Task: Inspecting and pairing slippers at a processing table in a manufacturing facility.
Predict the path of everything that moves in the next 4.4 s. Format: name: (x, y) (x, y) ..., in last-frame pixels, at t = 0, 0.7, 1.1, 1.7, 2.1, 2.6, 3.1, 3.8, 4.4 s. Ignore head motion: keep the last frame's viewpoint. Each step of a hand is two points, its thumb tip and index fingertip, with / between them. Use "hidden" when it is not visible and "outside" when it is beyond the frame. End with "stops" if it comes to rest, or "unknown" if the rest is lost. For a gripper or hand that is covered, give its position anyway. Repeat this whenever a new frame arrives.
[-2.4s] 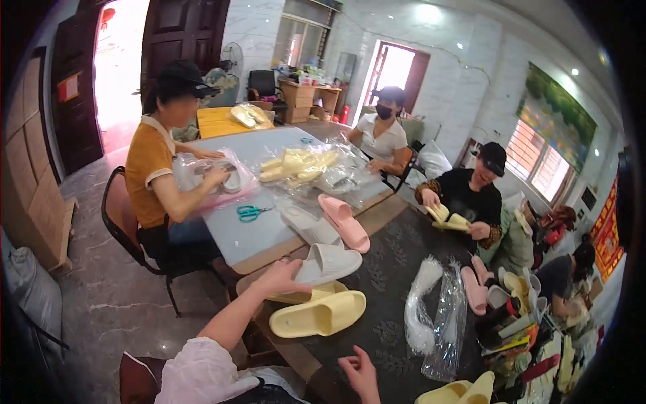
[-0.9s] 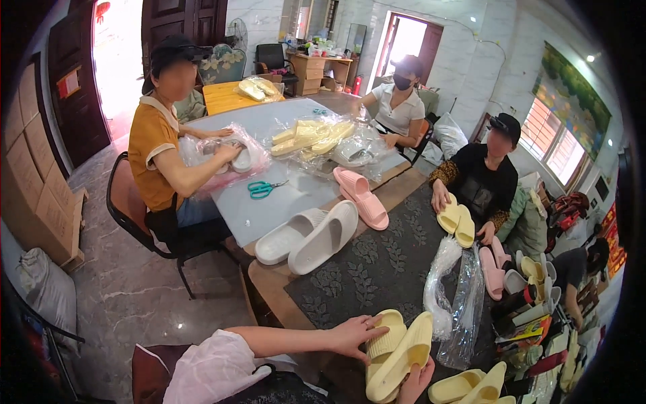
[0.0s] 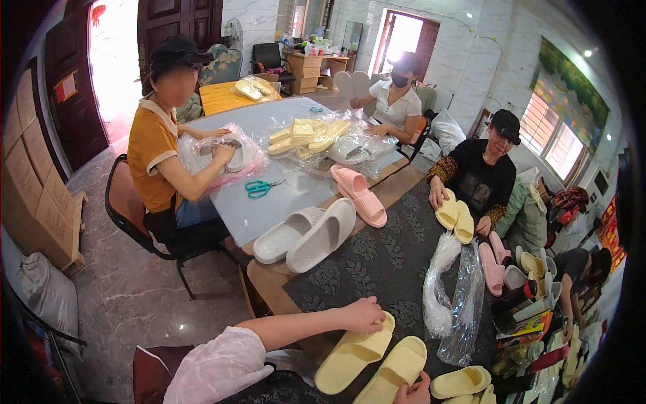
yellow slipper: (394, 374) (380, 373) (375, 376) (383, 376) stops
left hand: (380, 330)/(379, 322) (389, 331)/(382, 328) (391, 330)/(386, 329) (412, 325)/(411, 324) (414, 329)/(414, 327) (410, 328)/(411, 328) (408, 333)/(408, 332) (398, 324)/(396, 325) (397, 328)/(395, 329)
right hand: (407, 383)/(424, 370) (411, 347)/(419, 338) (395, 334)/(399, 330) (414, 334)/(413, 336) (419, 336)/(419, 336) (414, 334)/(413, 335) (412, 334)/(411, 335) (400, 327)/(400, 327) (400, 333)/(401, 333)

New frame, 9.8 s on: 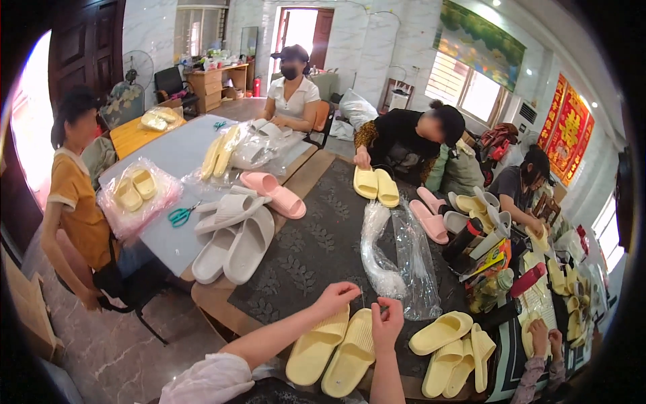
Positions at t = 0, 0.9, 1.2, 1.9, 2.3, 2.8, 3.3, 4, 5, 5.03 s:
yellow slipper: (316, 346) (316, 331) (340, 334) (459, 330) stops
yellow slipper: (351, 352) (354, 334) (378, 332) (486, 353) (481, 352) stops
gray slipper: (230, 213) (255, 188) (319, 246) (316, 319) (318, 331) (314, 328) (331, 336) stops
gray slipper: (224, 200) (272, 169) (290, 215) (351, 350) (349, 357) (374, 338) (367, 348) (355, 352) stops
left hand: (357, 293)/(358, 292) (244, 200)/(244, 191) (291, 289)/(300, 236) (345, 354)/(358, 338) (339, 340)/(345, 311) (310, 318)/(322, 300) (332, 335)/(330, 305) (350, 321)/(359, 316) (353, 317)/(353, 313) (352, 316)/(352, 312)
right hand: (376, 304)/(380, 304) (334, 337)/(352, 342) (355, 341)/(363, 347) (474, 340)/(472, 349) (359, 355)/(376, 332) (377, 340)/(369, 327) (376, 337)/(374, 326) (381, 333)/(383, 324) (360, 324)/(362, 319) (360, 323)/(362, 318)

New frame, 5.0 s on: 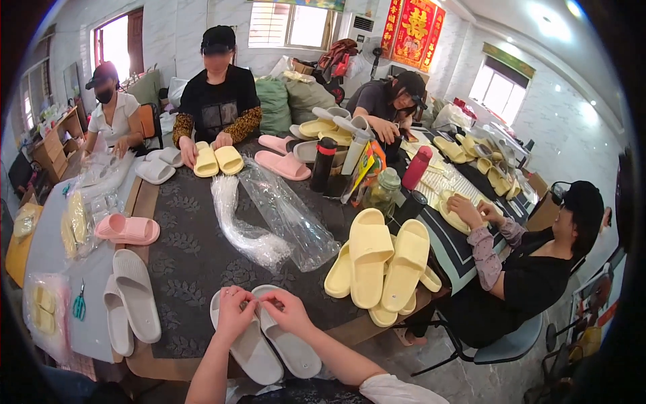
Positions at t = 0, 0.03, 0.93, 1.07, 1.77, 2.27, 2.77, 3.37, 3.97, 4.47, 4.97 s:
left hand: (254, 304)/(252, 300) (253, 303)/(250, 300) (246, 293)/(245, 289) (245, 290)/(244, 288) (238, 295)/(239, 285) (251, 306)/(250, 301) (256, 303)/(256, 297) stops
right hand: (264, 306)/(263, 300) (264, 306)/(263, 300) (265, 277)/(265, 277) (265, 282)/(267, 279) (260, 322)/(260, 320) (268, 303)/(266, 303) (264, 292)/(267, 293) (268, 294)/(272, 297) (266, 294)/(265, 293) (265, 290)/(265, 292) (269, 289)/(272, 292)

